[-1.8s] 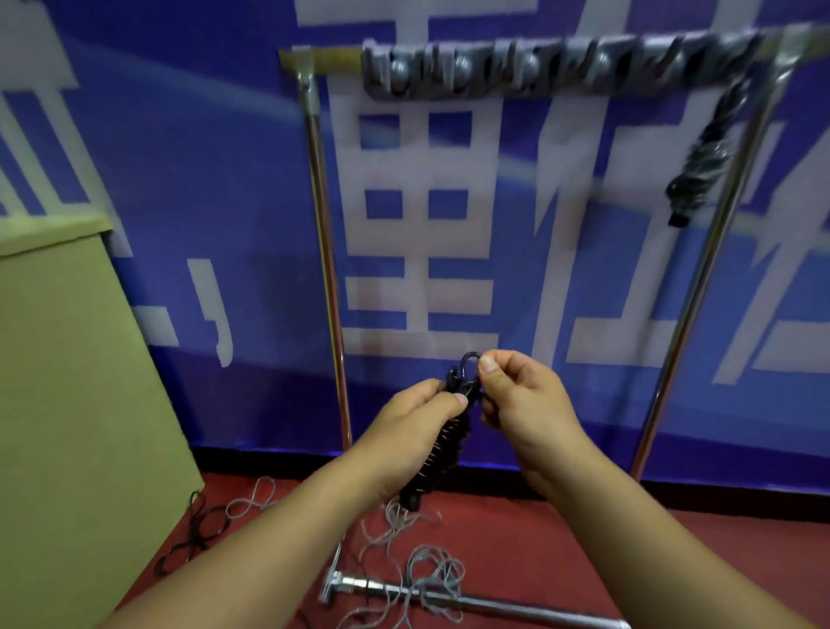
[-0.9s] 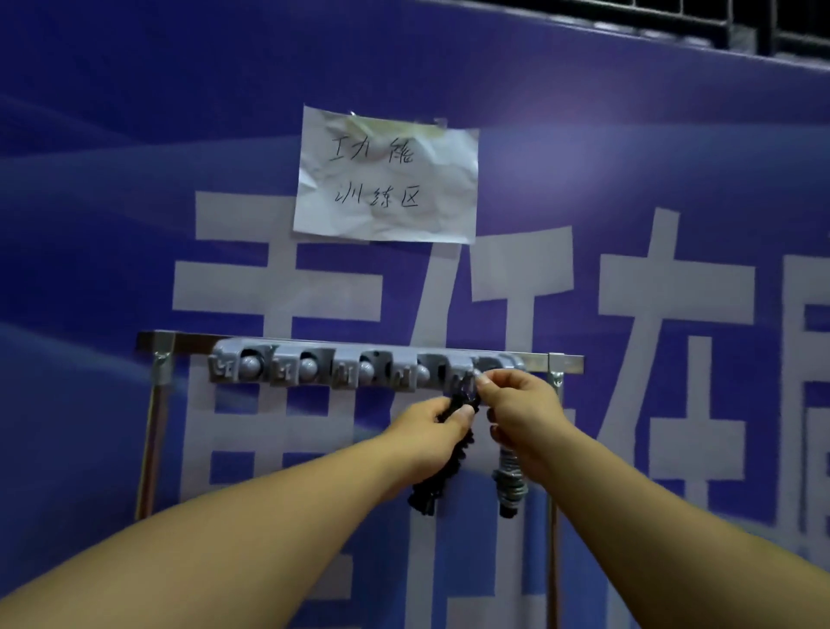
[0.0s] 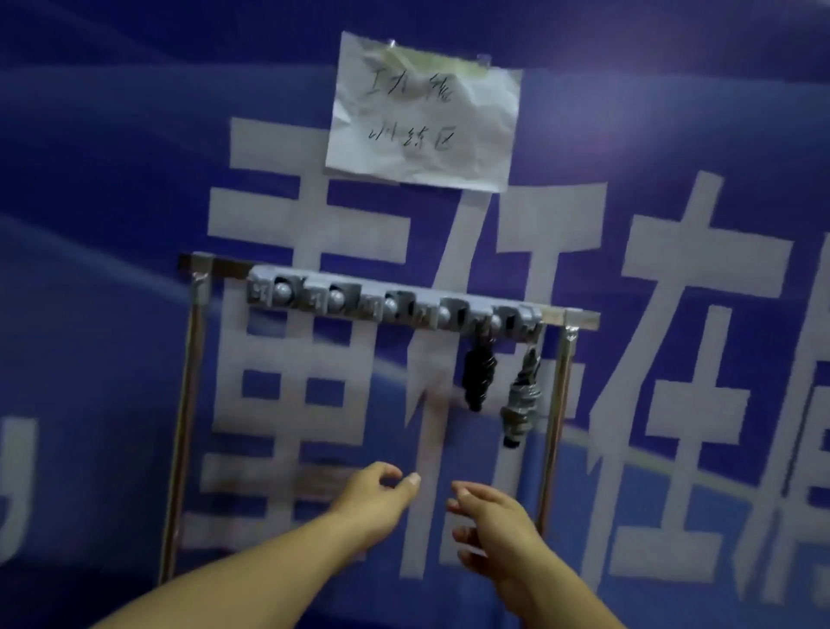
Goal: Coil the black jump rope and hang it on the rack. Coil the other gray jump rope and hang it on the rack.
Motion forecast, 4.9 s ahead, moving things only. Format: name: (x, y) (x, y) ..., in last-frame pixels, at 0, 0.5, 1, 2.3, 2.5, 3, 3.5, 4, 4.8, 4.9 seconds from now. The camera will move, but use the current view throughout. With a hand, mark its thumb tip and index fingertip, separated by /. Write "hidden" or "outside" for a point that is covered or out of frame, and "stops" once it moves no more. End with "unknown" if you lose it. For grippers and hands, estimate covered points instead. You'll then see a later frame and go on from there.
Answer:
left hand: (418, 471)/(406, 475) outside outside outside outside outside outside outside outside outside
right hand: (462, 490)/(452, 489) outside outside outside outside outside outside outside outside outside

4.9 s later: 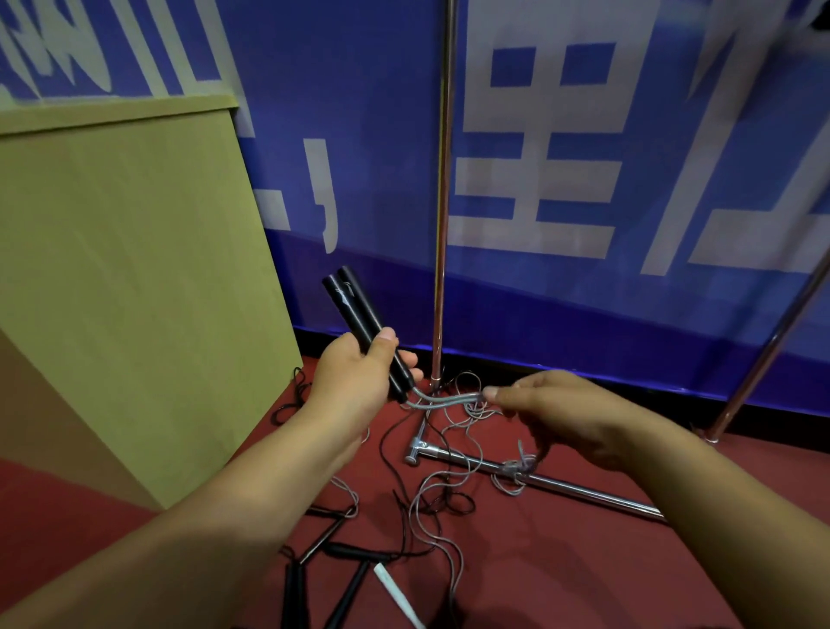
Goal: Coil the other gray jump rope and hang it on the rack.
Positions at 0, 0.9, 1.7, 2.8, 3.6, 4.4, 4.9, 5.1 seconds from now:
gray jump rope with black handles: (372, 336) (452, 362) (381, 307) (431, 371) (418, 338) (452, 395) (465, 410) (476, 439)
left hand: (386, 327)/(395, 341) (464, 371)/(476, 374) (404, 295)/(411, 309) (430, 387)/(429, 392) (435, 339)/(437, 347) (451, 410)/(455, 419) (472, 384)/(478, 441) (492, 420)/(494, 478)
right hand: (477, 394)/(507, 416) (495, 380)/(479, 391) (481, 375)/(488, 460) (526, 317)/(511, 340) (478, 344)/(448, 411) (509, 388)/(535, 406) (532, 356)/(529, 348) (516, 362)/(518, 362)

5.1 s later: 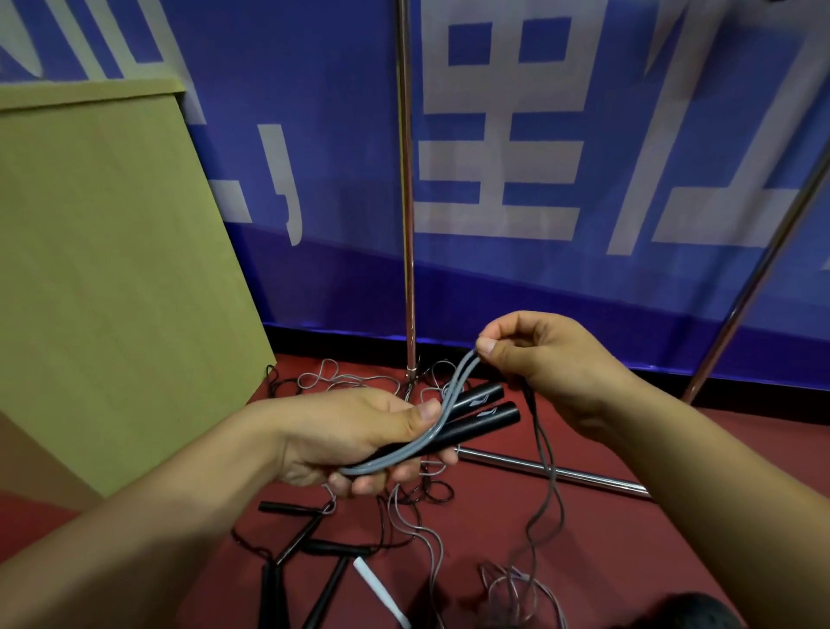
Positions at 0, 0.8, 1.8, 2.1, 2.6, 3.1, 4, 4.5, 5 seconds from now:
gray jump rope with black handles: (436, 428) (443, 370) (404, 363) (409, 369) (421, 393) (437, 416) (467, 440) (453, 441) (477, 436)
left hand: (448, 408)/(455, 467) (448, 387)/(478, 367) (412, 375)/(417, 376) (415, 381)/(422, 374) (432, 410)/(432, 398) (445, 434)/(437, 439) (456, 463)/(437, 450) (448, 461)/(442, 470) (487, 463)/(475, 463)
right hand: (475, 347)/(478, 347) (465, 351)/(454, 357) (452, 405)/(461, 418) (433, 414)/(465, 438) (441, 400)/(447, 400) (444, 386)/(455, 386) (461, 416)/(461, 396) (447, 415)/(442, 384) (469, 397)/(454, 374)

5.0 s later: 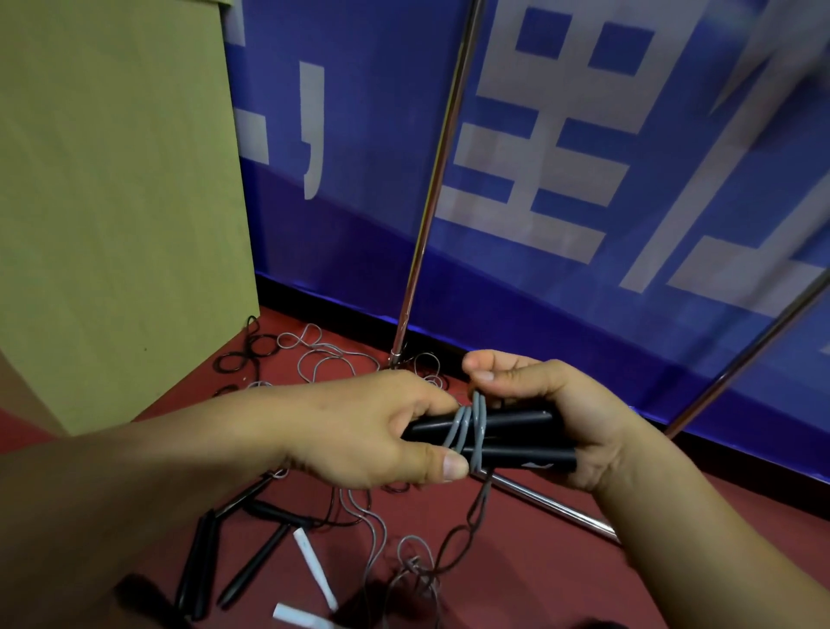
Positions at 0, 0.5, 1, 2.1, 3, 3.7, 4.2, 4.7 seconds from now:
gray jump rope with black handles: (469, 437) (458, 343) (397, 312) (432, 393) (487, 422) (466, 358) (436, 307) (406, 303)
left hand: (473, 468)/(456, 464) (471, 364)/(466, 373) (410, 327)/(399, 349) (432, 415)/(409, 412) (482, 451)/(439, 422) (463, 382)/(443, 364) (438, 331)/(410, 329) (407, 322)/(395, 322)
right hand: (474, 394)/(459, 367) (455, 379)/(458, 392) (446, 373)/(446, 384) (470, 372)/(470, 383) (476, 357)/(470, 359) (452, 341)/(462, 364) (466, 331)/(458, 376) (449, 356)/(450, 380)

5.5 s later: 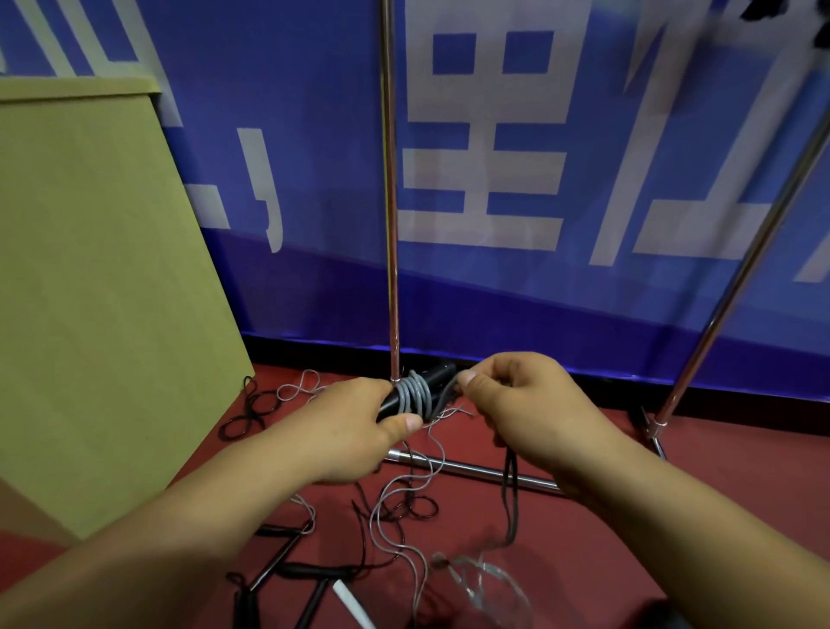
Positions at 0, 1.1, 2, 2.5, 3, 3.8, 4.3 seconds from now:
gray jump rope with black handles: (414, 396) (442, 455) (418, 367) (376, 353) (380, 360) (432, 444) (467, 462)
left hand: (421, 411)/(407, 415) (438, 488)/(434, 497) (421, 392)/(423, 403) (372, 367)/(366, 398) (378, 375)/(369, 402) (422, 460)/(408, 474) (453, 486)/(434, 493)
right hand: (459, 370)/(461, 399) (438, 392)/(440, 395) (439, 371)/(434, 377) (433, 385)/(432, 401) (417, 410)/(424, 421) (452, 366)/(470, 392) (455, 368)/(466, 388)

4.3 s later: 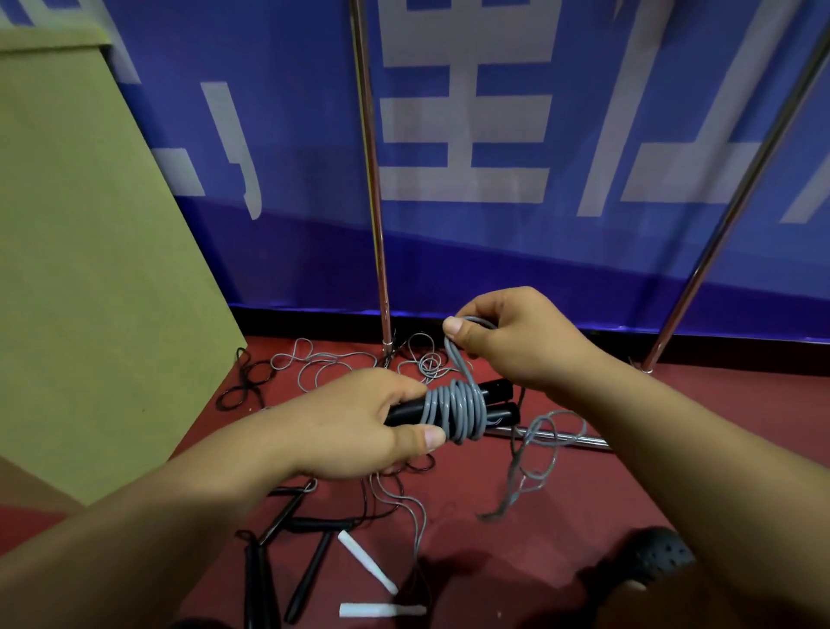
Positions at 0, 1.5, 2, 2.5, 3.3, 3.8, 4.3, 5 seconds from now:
gray jump rope with black handles: (454, 410) (395, 300) (363, 296) (373, 316) (433, 382) (438, 355) (442, 327) (409, 307)
left hand: (441, 432)/(423, 440) (389, 323)/(383, 345) (361, 313)/(358, 339) (368, 330)/(360, 355) (419, 407)/(408, 415) unknown
right hand: (439, 320)/(451, 339) (439, 310)/(441, 331) (431, 312)/(446, 341) (434, 328)/(460, 354) (434, 314)/(450, 343) unknown

